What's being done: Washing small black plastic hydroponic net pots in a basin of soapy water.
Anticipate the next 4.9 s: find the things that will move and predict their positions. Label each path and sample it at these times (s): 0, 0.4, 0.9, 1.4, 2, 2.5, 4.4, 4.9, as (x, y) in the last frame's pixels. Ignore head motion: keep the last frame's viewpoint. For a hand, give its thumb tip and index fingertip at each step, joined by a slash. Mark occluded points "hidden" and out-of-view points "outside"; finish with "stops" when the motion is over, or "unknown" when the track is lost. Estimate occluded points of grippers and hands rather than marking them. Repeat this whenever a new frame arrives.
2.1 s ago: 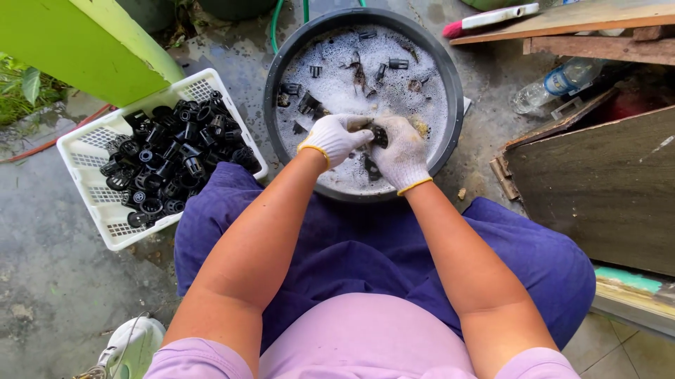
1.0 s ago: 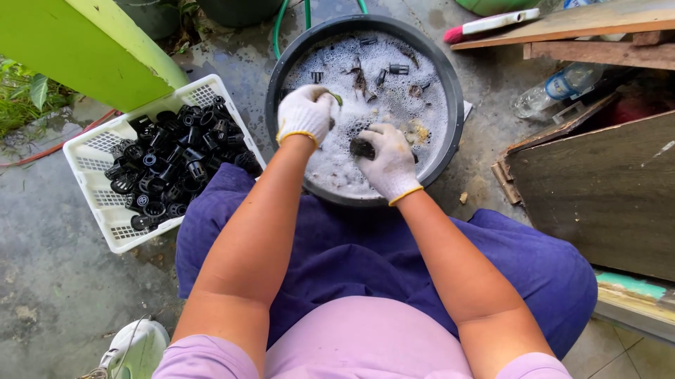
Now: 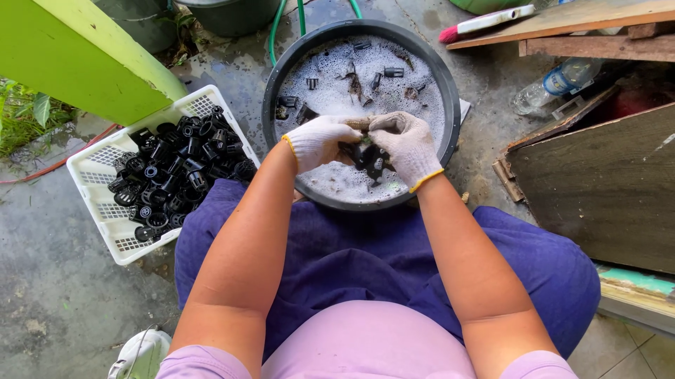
black plastic net pot: (362, 151) (358, 143) (352, 136) (358, 143) (372, 121) (362, 121) hidden hidden
left hand: (359, 135)/(374, 128) (354, 123)/(371, 120) (346, 118)/(368, 108) (359, 120)/(363, 113) (378, 129)/(381, 97) (368, 124)/(363, 92) (335, 136)/(333, 127) (326, 144)/(326, 140)
right hand: (372, 133)/(372, 125) (377, 121)/(375, 116) (369, 133)/(366, 125) (361, 147)/(362, 150) (381, 124)/(366, 118) (382, 126)/(361, 116) (387, 155)/(389, 149) outside

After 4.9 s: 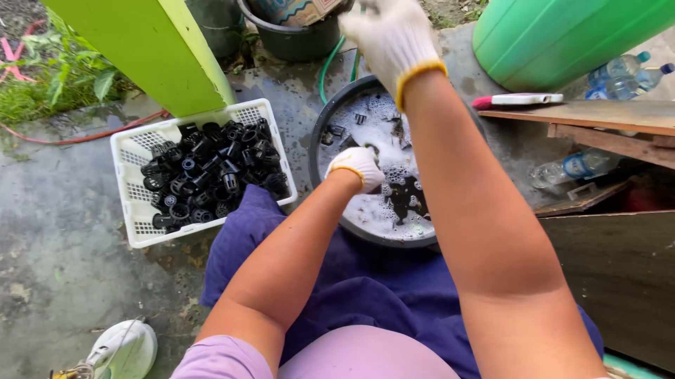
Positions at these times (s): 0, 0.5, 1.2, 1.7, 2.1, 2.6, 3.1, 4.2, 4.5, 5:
black plastic net pot: hidden (415, 161) (416, 181) (428, 171) (426, 176) (426, 177) (427, 179) (434, 185) (432, 188) (426, 194)
left hand: (375, 172)/(373, 168) (421, 160)/(416, 143) (408, 164)/(397, 165) (428, 164)/(428, 166) (428, 172)/(430, 170) (427, 173)/(429, 167) (434, 176)/(431, 160) (440, 169)/(436, 176) (447, 195)/(446, 186) (448, 186)/(444, 187)
right hand: (353, 27)/(359, 21) (429, 158)/(422, 155) (426, 189)/(430, 171) (435, 170)/(423, 161) (438, 170)/(426, 161) (438, 167)/(424, 162) (439, 174)/(425, 163) (450, 167)/(425, 165) (446, 171)/(428, 168) (444, 172)/(425, 173)

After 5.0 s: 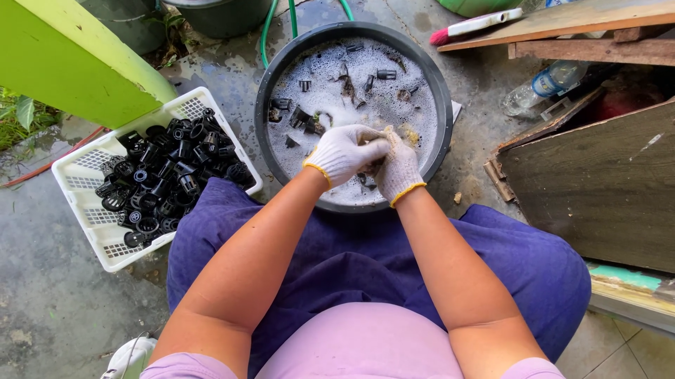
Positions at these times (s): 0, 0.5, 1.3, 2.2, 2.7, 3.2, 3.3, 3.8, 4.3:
black plastic net pot: (374, 154) (377, 146) (372, 138) (374, 134) (374, 129) (373, 128) (375, 124) (375, 122) (368, 125)
left hand: (387, 142)/(387, 143) (367, 132)/(374, 128) (358, 117)/(353, 115) (369, 119)/(370, 119) (380, 141)/(380, 118) (374, 142)/(367, 112) (371, 132)/(368, 114) (353, 110)/(357, 102) (356, 108)/(351, 115)
right hand: (390, 126)/(371, 133) (393, 125)/(379, 134) (389, 134)/(385, 136) (388, 126)/(380, 124) (391, 119)/(377, 117) (386, 126)/(378, 118) (383, 129)/(375, 118) (388, 129)/(380, 129) (374, 138)/(377, 129)

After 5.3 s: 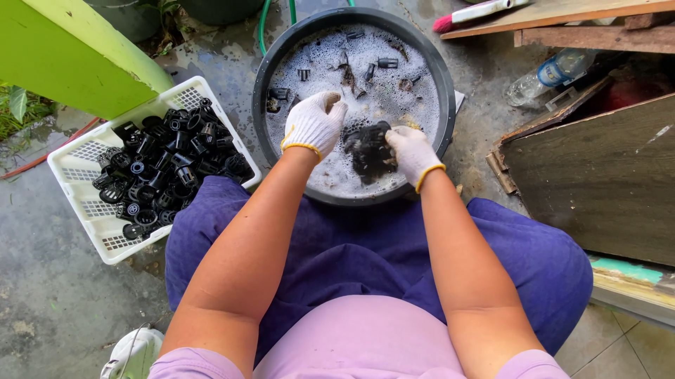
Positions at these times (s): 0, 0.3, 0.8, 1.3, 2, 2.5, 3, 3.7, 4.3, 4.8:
black plastic net pot: (377, 136) (374, 122) (371, 117) (378, 113) (382, 135) (391, 117) (391, 108) (165, 176) stops
left hand: (345, 103)/(340, 97) (361, 112)/(352, 114) (378, 128)/(363, 130) (340, 115)/(344, 109) (338, 125)/(336, 126) (334, 139)/(339, 129) (339, 150)/(337, 148) (329, 143)/(328, 139) (333, 158)/(333, 155) (339, 145)/(328, 151)
right hand: (390, 136)/(386, 138) (393, 122)/(386, 122) (392, 121)/(388, 123) (395, 117)/(389, 118) (395, 138)/(393, 140) (405, 119)/(399, 123) (398, 111)/(392, 115) (197, 107)/(195, 93) (367, 147)/(378, 127) (377, 143)/(380, 144)

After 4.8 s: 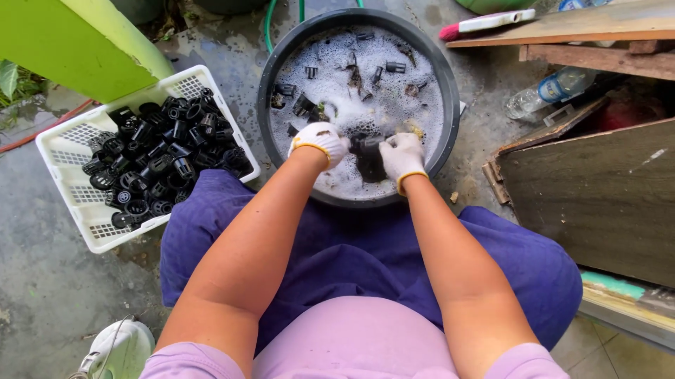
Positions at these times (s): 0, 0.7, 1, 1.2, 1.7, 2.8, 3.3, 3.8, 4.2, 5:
left hand: (344, 143)/(332, 149) (384, 126)/(385, 121) (380, 126)/(385, 121) (380, 123)/(383, 117) (378, 108)/(382, 113) (383, 119)/(384, 113) (385, 130)/(387, 110) (406, 140)/(405, 137) (397, 127)/(393, 121) (364, 93)/(365, 102)
right hand: (380, 144)/(383, 145) (388, 121)/(376, 113) (384, 123)/(374, 121) (387, 120)/(375, 116) (391, 119)/(376, 116) (398, 113)/(383, 112) (395, 116)/(381, 114) (403, 113)/(386, 123) (405, 113)/(385, 122) (383, 125)/(384, 119)

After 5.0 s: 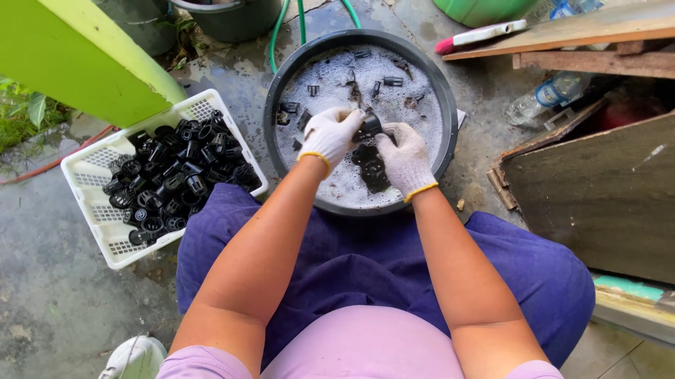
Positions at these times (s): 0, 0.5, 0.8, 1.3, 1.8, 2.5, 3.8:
black plastic net pot: (368, 125) (369, 114) (369, 109) (380, 116) (378, 131) (340, 102) hidden
left hand: (356, 106)/(359, 115) (344, 93)/(361, 107) (377, 120)/(357, 90) (378, 128)/(373, 101) (362, 105)/(366, 121) (345, 125)/(350, 130) (341, 160)/(331, 162)
right hand: (377, 136)/(378, 131) (389, 115)/(383, 116) (394, 117)/(387, 116) (401, 120)/(392, 121) (395, 131)/(389, 132) (353, 105)/(352, 111) (359, 149)/(368, 138)

